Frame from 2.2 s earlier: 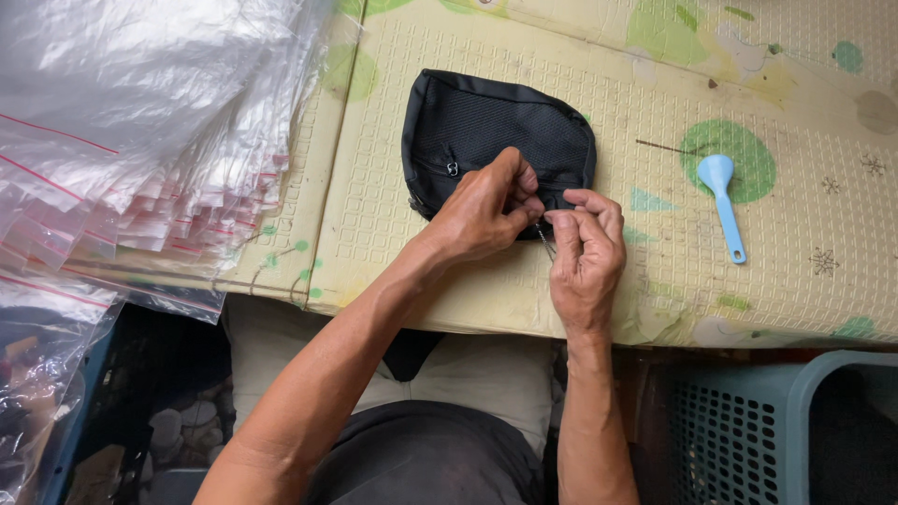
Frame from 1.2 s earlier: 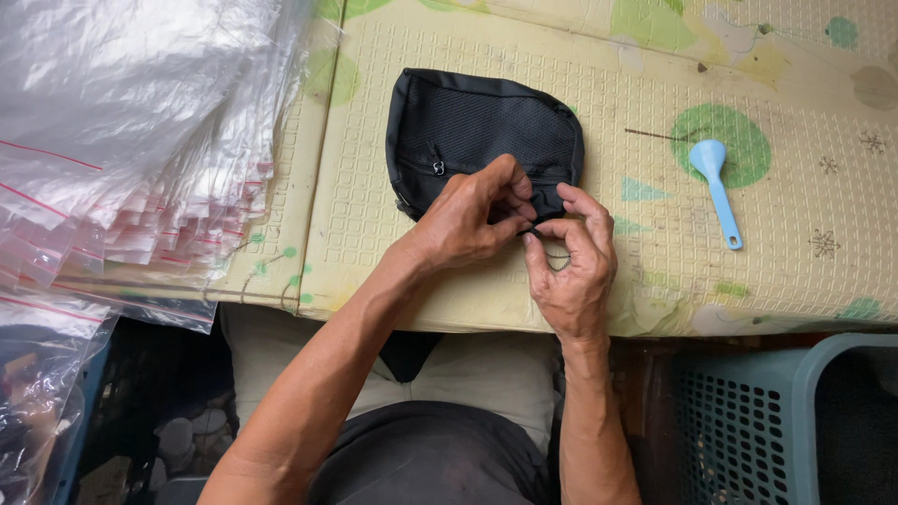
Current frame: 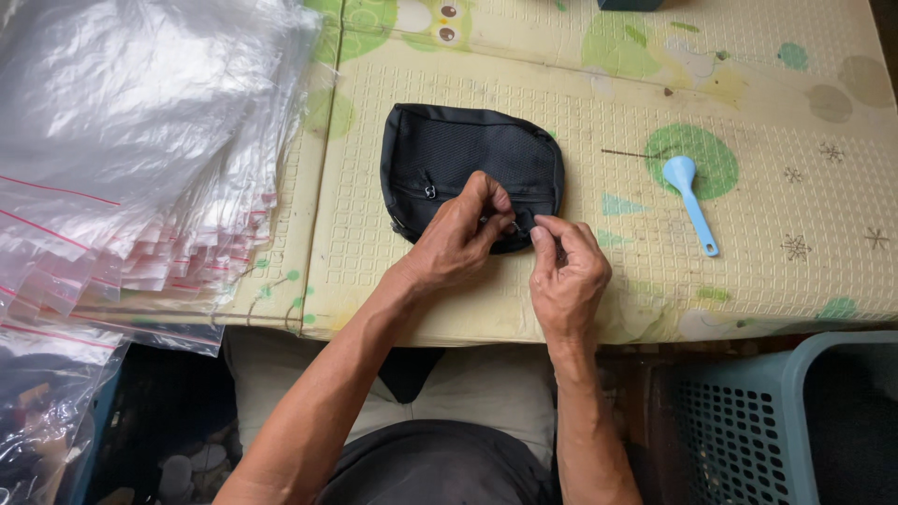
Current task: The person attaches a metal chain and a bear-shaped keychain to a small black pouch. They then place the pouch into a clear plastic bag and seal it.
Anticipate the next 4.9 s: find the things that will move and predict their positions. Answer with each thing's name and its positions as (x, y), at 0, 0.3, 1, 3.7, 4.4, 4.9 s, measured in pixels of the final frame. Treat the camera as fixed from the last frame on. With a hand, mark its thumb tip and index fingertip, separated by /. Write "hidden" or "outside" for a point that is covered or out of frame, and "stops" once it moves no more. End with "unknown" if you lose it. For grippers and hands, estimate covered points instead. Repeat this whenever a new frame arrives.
left hand: (509, 221)/(506, 206) (508, 218)/(504, 202) (510, 243)/(516, 205) outside unknown
right hand: (539, 224)/(536, 219) (513, 228)/(515, 226) (527, 224)/(524, 229) (523, 225)/(522, 231) (524, 225)/(523, 231) (518, 240)/(517, 245)

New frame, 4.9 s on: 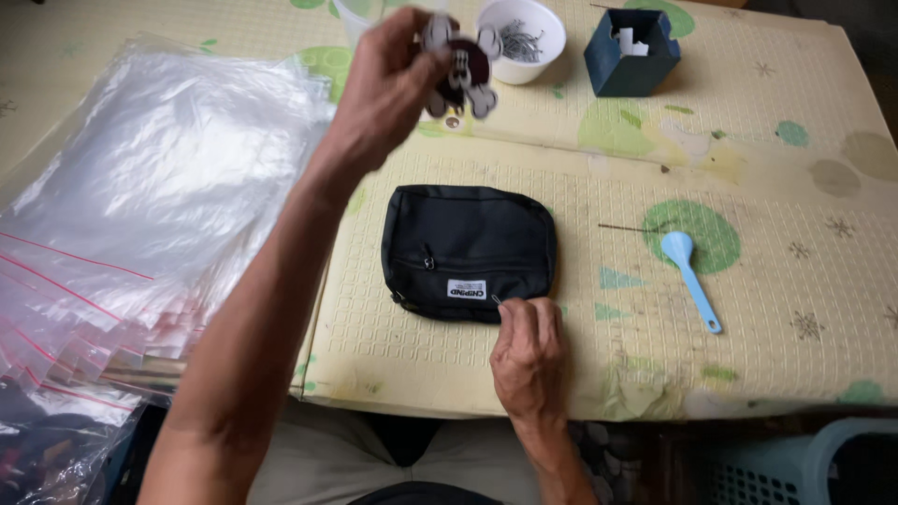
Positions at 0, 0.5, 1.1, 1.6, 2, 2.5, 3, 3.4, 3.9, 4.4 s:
metal ball chain: (500, 302) (489, 278) (500, 261) (486, 261) (485, 262) (484, 270) (482, 270) (479, 269) (487, 275) (475, 270)
brown and white bear-shaped keychain: (460, 66) (477, 247) (448, 245) (452, 253) (461, 247) stops
left hand: (446, 52)/(445, 45) (454, 267)/(471, 226) (446, 240)/(437, 236) (465, 257)/(447, 230) (464, 254)/(475, 239) (478, 263)/(480, 260) (474, 268)/(476, 265) stops
right hand: (509, 306)/(507, 311) (489, 279)/(492, 285) (504, 263)/(503, 268) (491, 263)/(491, 272) (490, 265)/(490, 271) (492, 266)/(491, 255) (490, 264)/(484, 251) (488, 267)/(481, 245) (505, 264)/(496, 248) (478, 271)/(471, 265)

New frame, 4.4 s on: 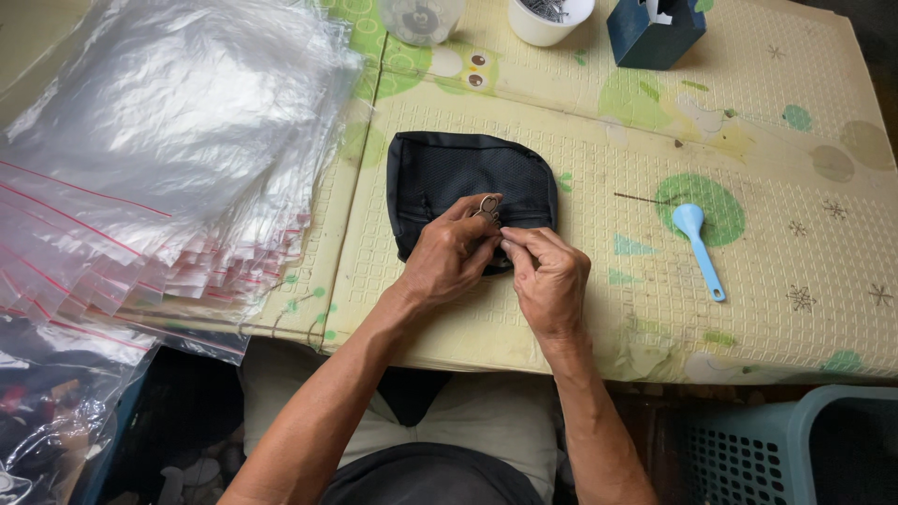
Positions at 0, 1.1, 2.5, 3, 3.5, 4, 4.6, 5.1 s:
metal ball chain: (502, 236) (516, 229) hidden (515, 236) (512, 259) (509, 282) (534, 269) (536, 252)
brown and white bear-shaped keychain: (487, 215) (489, 228) (496, 245) (499, 252) (500, 247) (496, 252) (498, 251) (506, 256)
left hand: (499, 239)/(501, 234) (491, 235)/(482, 187) (502, 247)/(505, 242) (501, 269)/(504, 254) (514, 238)/(505, 227) (506, 242)/(500, 232) (506, 236)/(499, 230) (506, 246)/(503, 240)
right hand: (507, 236)/(500, 229) (528, 230)/(522, 236) (518, 237)/(524, 228) (527, 247)/(519, 231) (521, 250)/(516, 236) (552, 267)/(559, 260) (539, 279)/(547, 262) (549, 249)/(541, 253)

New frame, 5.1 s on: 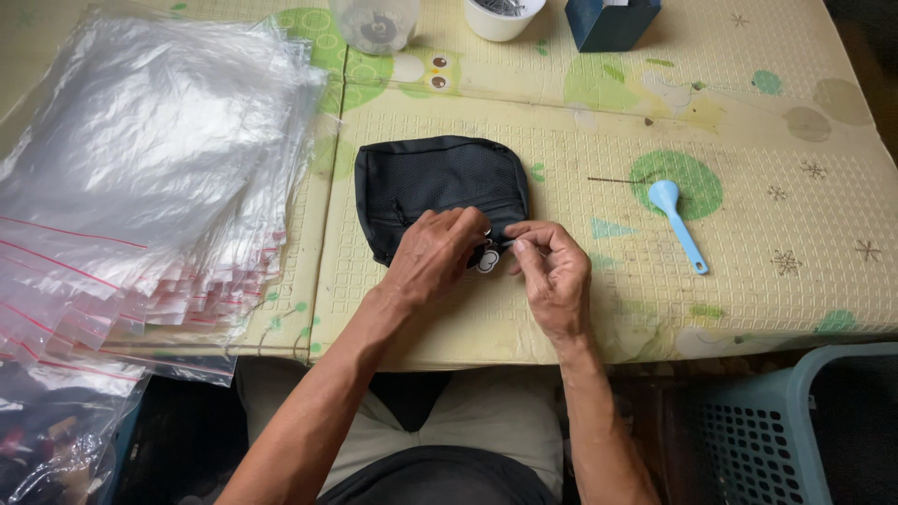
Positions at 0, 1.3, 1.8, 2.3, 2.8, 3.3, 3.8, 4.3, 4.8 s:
brown and white bear-shaped keychain: (481, 251) (476, 232) (475, 232) (477, 233) (478, 232) (479, 233) (475, 231) stops
left hand: (481, 242)/(476, 236) (489, 255)/(489, 253) (486, 249)/(484, 233) (489, 246)/(484, 230) (490, 245)/(486, 223) (487, 247)/(489, 223) (490, 244)/(491, 218) (491, 239)/(490, 223) (491, 237)/(495, 224)
right hand: (522, 240)/(515, 245) (500, 236)/(496, 235) (501, 235)/(496, 237) (507, 231)/(503, 237) (503, 231)/(500, 241) (508, 230)/(500, 239) (511, 232)/(506, 231) (501, 240)/(524, 235) (501, 241)/(509, 237)

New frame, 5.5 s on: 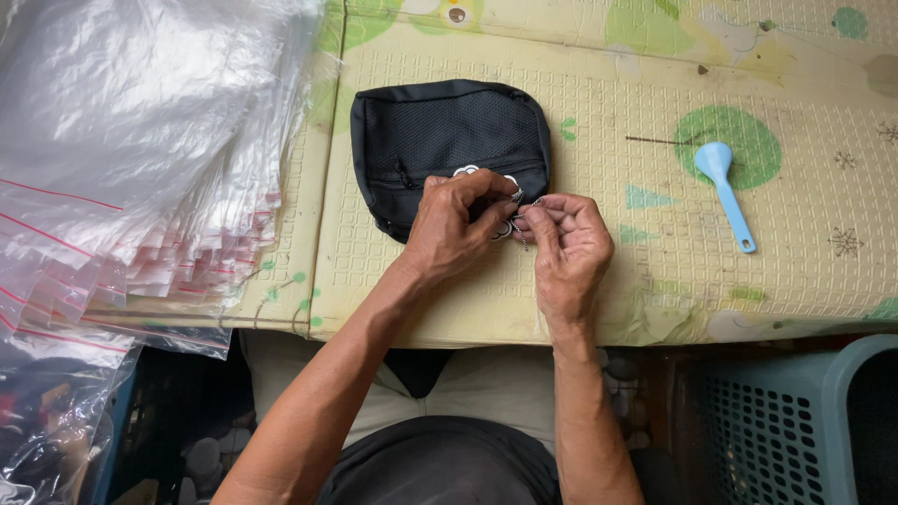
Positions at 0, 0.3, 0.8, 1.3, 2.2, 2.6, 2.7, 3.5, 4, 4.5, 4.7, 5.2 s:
left hand: (509, 208)/(519, 194) (510, 207)/(519, 194) (508, 209)/(514, 179) (508, 215)/(514, 176) (514, 220)/(525, 210) (514, 219)/(523, 216) (514, 219)/(522, 214) (514, 218)/(518, 212) (511, 218)/(511, 206) (509, 224)/(511, 218) stops
right hand: (533, 204)/(542, 199) (530, 207)/(535, 204) (520, 209)/(540, 200) (524, 208)/(533, 191) (537, 200)/(530, 200) (533, 222)/(548, 198) (530, 232)/(542, 210) (535, 237)/(523, 246) (526, 242)/(515, 249) (536, 242)/(527, 235) (552, 235)/(557, 225) (511, 227)/(506, 230)

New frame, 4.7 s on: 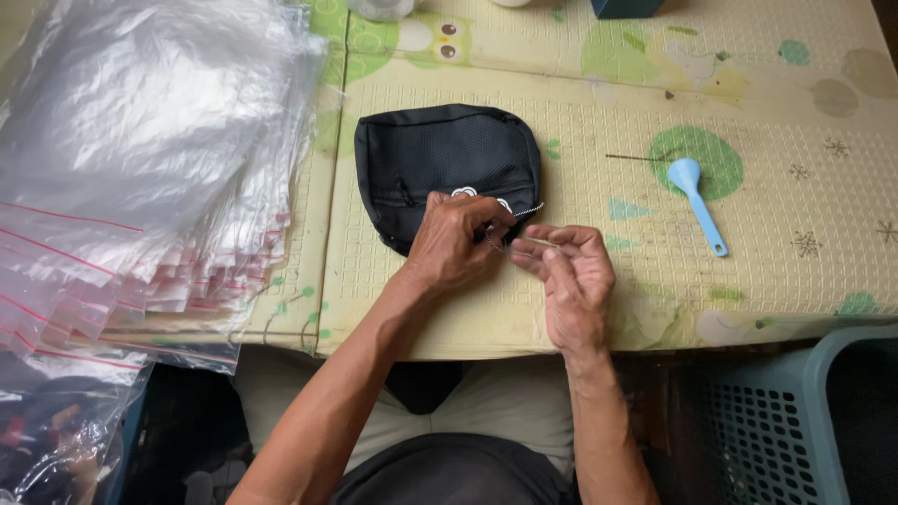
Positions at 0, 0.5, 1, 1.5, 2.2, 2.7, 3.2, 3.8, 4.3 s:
metal ball chain: (526, 215) (523, 211) (497, 217) (503, 221) (508, 220) (507, 221) (509, 223) (510, 228) hidden
left hand: (504, 229)/(506, 227) (504, 232)/(510, 226) (503, 230)/(500, 201) (499, 228)/(496, 204) (504, 227)/(506, 193) (485, 214)/(490, 190) (500, 218)/(504, 196) (492, 217)/(494, 208) (494, 235)/(487, 224)
right hand: (545, 241)/(549, 231) (507, 235)/(502, 238) (515, 220)/(519, 225) (516, 224)/(511, 223) (520, 218)/(508, 224) (522, 223)/(515, 230) (524, 220)/(518, 226) (526, 235)/(520, 239) (535, 245)/(521, 246)

